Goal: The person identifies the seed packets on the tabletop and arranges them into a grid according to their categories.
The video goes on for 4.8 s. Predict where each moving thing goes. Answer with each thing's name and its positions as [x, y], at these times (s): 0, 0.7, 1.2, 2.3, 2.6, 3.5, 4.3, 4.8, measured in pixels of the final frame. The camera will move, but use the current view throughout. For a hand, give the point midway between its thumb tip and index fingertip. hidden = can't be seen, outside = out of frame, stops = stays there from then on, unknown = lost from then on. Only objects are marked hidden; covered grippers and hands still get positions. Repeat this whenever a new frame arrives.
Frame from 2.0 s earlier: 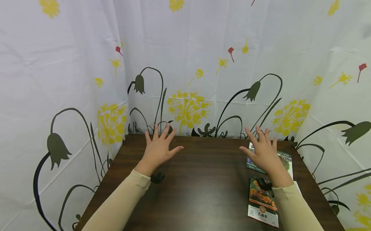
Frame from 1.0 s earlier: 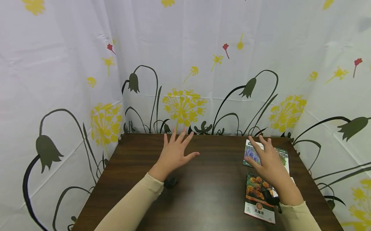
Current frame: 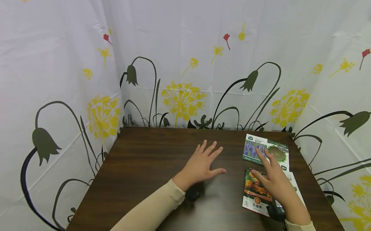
orange marigold seed packet: [257, 192] [257, 192] [257, 192] [256, 190] [251, 194] [237, 189] [228, 182] [223, 177]
left hand: [216, 158] [233, 177] [242, 186] [244, 193] [242, 193] [235, 191] [226, 185] [219, 180]
right hand: [245, 159] [247, 171] [246, 179] [245, 194] [242, 194] [229, 194] [221, 187] [216, 180]

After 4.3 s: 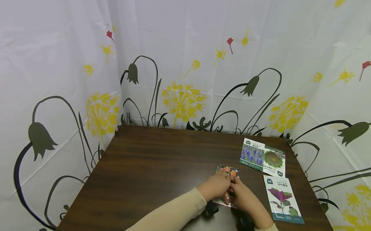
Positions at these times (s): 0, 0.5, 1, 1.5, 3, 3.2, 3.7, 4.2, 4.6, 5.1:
orange marigold seed packet: [225, 185] [220, 180] [215, 174] [209, 169] [198, 158] [198, 158] [194, 154] [191, 153] [190, 152] [188, 149]
left hand: [222, 188] [216, 182] [211, 176] [204, 171] [198, 159] [197, 159] [193, 155] [189, 154] [187, 154] [185, 151]
right hand: [218, 190] [212, 183] [207, 177] [202, 174] [191, 161] [190, 162] [185, 158] [187, 155] [186, 157] [183, 157]

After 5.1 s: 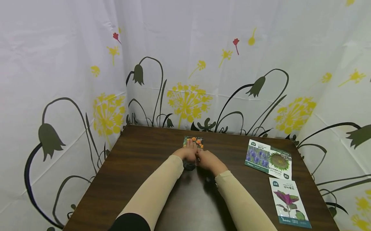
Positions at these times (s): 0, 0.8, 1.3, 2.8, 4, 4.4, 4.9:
right hand: [188, 157] [188, 156] [192, 160] [232, 154] [243, 153] [243, 154] [240, 158]

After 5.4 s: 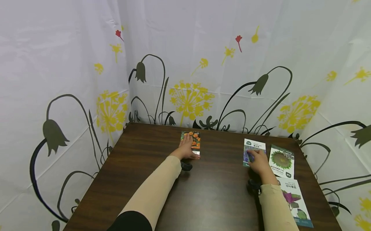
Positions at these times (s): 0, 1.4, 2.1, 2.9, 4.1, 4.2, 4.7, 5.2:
lavender seed packet: [254, 154] [238, 151] [229, 150] [219, 148] stops
right hand: [239, 156] [224, 154] [216, 152] [205, 150] [205, 149] [205, 149] [205, 149] [214, 151]

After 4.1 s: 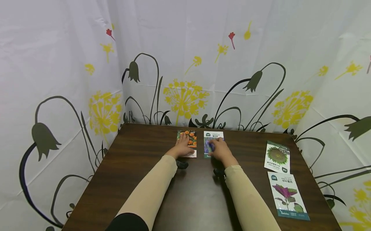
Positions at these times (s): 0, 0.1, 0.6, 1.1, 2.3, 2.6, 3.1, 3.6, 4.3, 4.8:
magenta leaf vegetable seed packet: [288, 194] [288, 194] [288, 194] [288, 194] [288, 194] [288, 194] [288, 194] [287, 195] [280, 196] [267, 193]
right hand: [202, 148] [202, 148] [201, 148] [210, 150] [254, 168] [267, 178] [275, 188] [270, 196] [263, 198] [251, 192]

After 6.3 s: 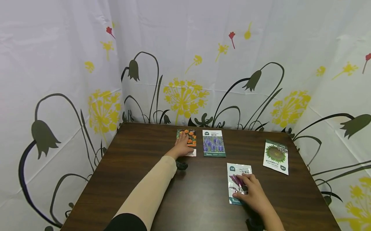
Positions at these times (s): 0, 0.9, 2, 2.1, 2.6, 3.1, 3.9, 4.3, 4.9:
magenta leaf vegetable seed packet: [241, 184] [229, 183] [210, 183] [209, 182] [197, 179] [194, 179] [187, 180] stops
right hand: [226, 184] [220, 181] [202, 182] [201, 182] [191, 179] [187, 180] [181, 181] [180, 182] [182, 180]

